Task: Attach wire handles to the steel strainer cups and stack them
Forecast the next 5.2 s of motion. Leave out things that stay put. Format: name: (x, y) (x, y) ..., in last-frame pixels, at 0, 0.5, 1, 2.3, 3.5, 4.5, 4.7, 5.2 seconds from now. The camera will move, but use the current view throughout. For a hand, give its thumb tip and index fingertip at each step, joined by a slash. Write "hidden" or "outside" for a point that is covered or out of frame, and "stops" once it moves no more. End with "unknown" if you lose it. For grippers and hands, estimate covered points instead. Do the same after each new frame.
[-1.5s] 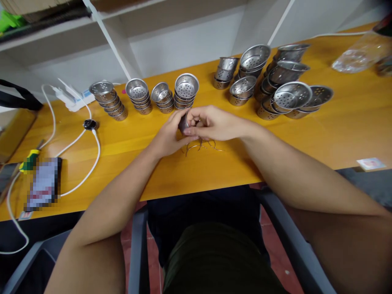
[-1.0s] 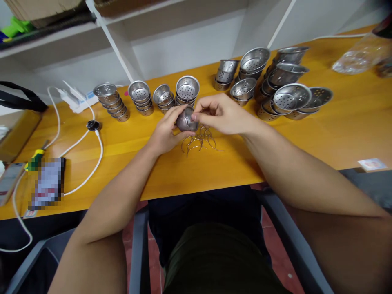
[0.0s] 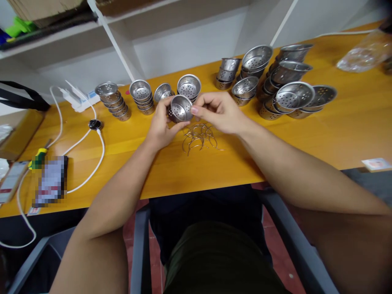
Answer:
steel strainer cup: (181, 109) (181, 111) (225, 73) (202, 102) stops
steel strainer cup: (245, 87) (245, 87) (245, 87) (245, 87) (189, 106) (180, 114) (175, 114) (209, 75)
left hand: (189, 127)/(177, 98) (182, 126)/(171, 103) (186, 123)/(182, 120) (190, 132)/(188, 123) (195, 135)/(182, 98) (191, 128)/(181, 103) (187, 125)/(173, 103) (190, 130)/(183, 108)
right hand: (186, 113)/(199, 117) (187, 131)/(194, 124) (218, 89)/(230, 88) (207, 108)/(204, 105) (183, 127)/(176, 118) (188, 126)/(194, 124) (192, 136)/(193, 133) (199, 99)/(201, 100)

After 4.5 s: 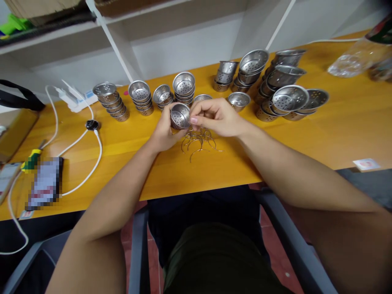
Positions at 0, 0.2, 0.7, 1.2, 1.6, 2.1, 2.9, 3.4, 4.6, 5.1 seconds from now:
steel strainer cup: (179, 116) (174, 115) (209, 78) (201, 99) (203, 97) (203, 97) (203, 97) (203, 97) hidden hidden
steel strainer cup: (238, 101) (238, 101) (238, 101) (238, 101) (234, 103) (205, 101) (181, 125) (187, 126) (205, 86) (205, 91)
left hand: (190, 130)/(180, 105) (186, 127)/(172, 105) (189, 132)/(181, 110) (184, 129)/(182, 117) (184, 129)/(182, 117) (191, 136)/(185, 109) (192, 143)/(186, 117) (196, 141)/(188, 118) (187, 130)/(181, 118) (186, 131)/(182, 120)
right hand: (187, 127)/(193, 125) (192, 138)/(193, 135) (198, 101)/(200, 102) (198, 109)/(198, 110) (234, 95)/(229, 91) (208, 113)/(206, 115) (184, 134)/(177, 130) (184, 116)/(181, 119) (200, 100)/(198, 101) (197, 107)/(197, 101)

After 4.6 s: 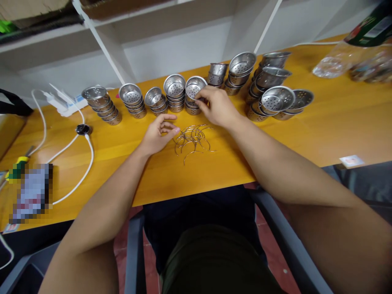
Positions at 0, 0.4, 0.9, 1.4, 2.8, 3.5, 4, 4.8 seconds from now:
steel strainer cup: (218, 69) (218, 69) (215, 68) (213, 62) (172, 126) (177, 124) (167, 117) (200, 77)
steel strainer cup: (215, 79) (215, 79) (215, 79) (208, 74) (163, 132) (168, 131) (159, 126) (165, 123)
left hand: (180, 131)/(174, 119) (179, 132)/(175, 121) (179, 133)/(175, 122) (179, 134)/(176, 123) (182, 142)/(176, 116) (186, 141)/(179, 113) (174, 127)/(161, 112) (178, 134)/(164, 109)
right hand: (192, 101)/(190, 102) (189, 108)/(190, 102) (205, 67)/(214, 54) (201, 72)/(211, 75) (175, 123)/(167, 116) (178, 113)/(174, 112) (184, 125)/(185, 127) (200, 92)/(197, 93)

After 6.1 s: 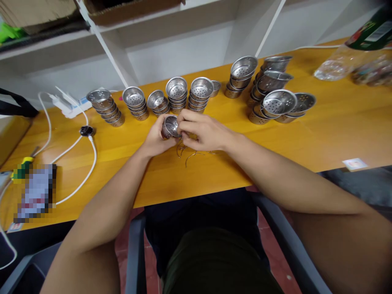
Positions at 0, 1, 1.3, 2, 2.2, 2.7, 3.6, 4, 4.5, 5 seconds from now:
steel strainer cup: (171, 127) (177, 128) (167, 122) (203, 81) stops
steel strainer cup: (216, 87) (216, 87) (216, 87) (216, 87) (216, 87) (216, 87) (177, 125) (174, 121) (175, 123) (218, 108)
left hand: (181, 140)/(175, 120) (187, 141)/(178, 117) (178, 131)/(167, 114) (181, 133)/(175, 121) (181, 134)/(175, 122) (181, 135)/(175, 123) (185, 140)/(181, 114) (185, 136)/(172, 114) (178, 132)/(168, 114) (180, 132)/(175, 120)
right hand: (182, 136)/(180, 138) (180, 115)/(178, 115) (183, 118)/(185, 117) (198, 96)/(198, 97) (197, 95)/(197, 91) (205, 99)/(207, 90) (173, 131)/(186, 135) (178, 124)/(194, 129) (182, 131)/(179, 125) (216, 112)/(223, 112)

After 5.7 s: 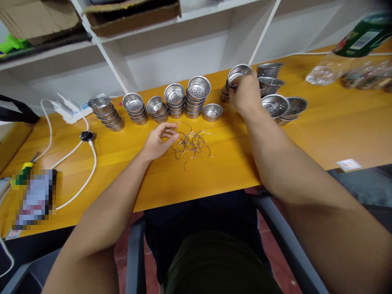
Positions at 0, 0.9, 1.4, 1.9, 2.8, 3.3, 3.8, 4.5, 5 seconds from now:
steel strainer cup: (239, 75) (170, 121) (169, 126) (176, 130) (162, 123) (183, 122) (223, 91) (216, 106) (216, 106)
steel strainer cup: (235, 86) (235, 86) (235, 86) (235, 86) (235, 86) (235, 86) (235, 86) (238, 81) (241, 70)
left hand: (179, 137)/(176, 128) (183, 139)/(161, 105) (181, 140)/(173, 119) (183, 142)/(176, 117) (175, 131)/(155, 111) (179, 140)/(175, 119) (178, 137)/(174, 124) (179, 138)/(176, 127) (179, 137)/(177, 127)
right hand: (226, 84)/(226, 87) (167, 139)/(167, 139) (172, 140)/(173, 140) (179, 122)/(175, 122) (180, 127)/(181, 127) (183, 133)/(187, 133) (218, 102)/(217, 105) (216, 98)/(219, 85) (236, 81)/(227, 79)

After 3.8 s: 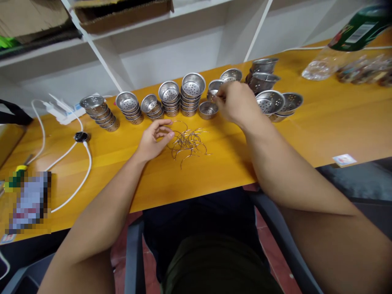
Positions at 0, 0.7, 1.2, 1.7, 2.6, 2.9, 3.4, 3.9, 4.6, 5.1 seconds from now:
steel strainer cup: (216, 89) (210, 104) (210, 104) (210, 104) (210, 104) (210, 104) (210, 104) (210, 104) hidden hidden
steel strainer cup: (231, 77) (230, 78) (233, 66) (165, 124) (170, 135) (169, 134) (168, 131) (157, 124) (177, 100) (212, 94)
right hand: (213, 100)/(213, 103) (212, 96)/(214, 83) (231, 78)/(222, 76) (162, 143)/(161, 140) (178, 141)/(182, 140) (177, 143)/(179, 138) (173, 138)/(176, 134) (175, 143)/(177, 139) (185, 116)/(187, 115) (207, 103)/(216, 105)

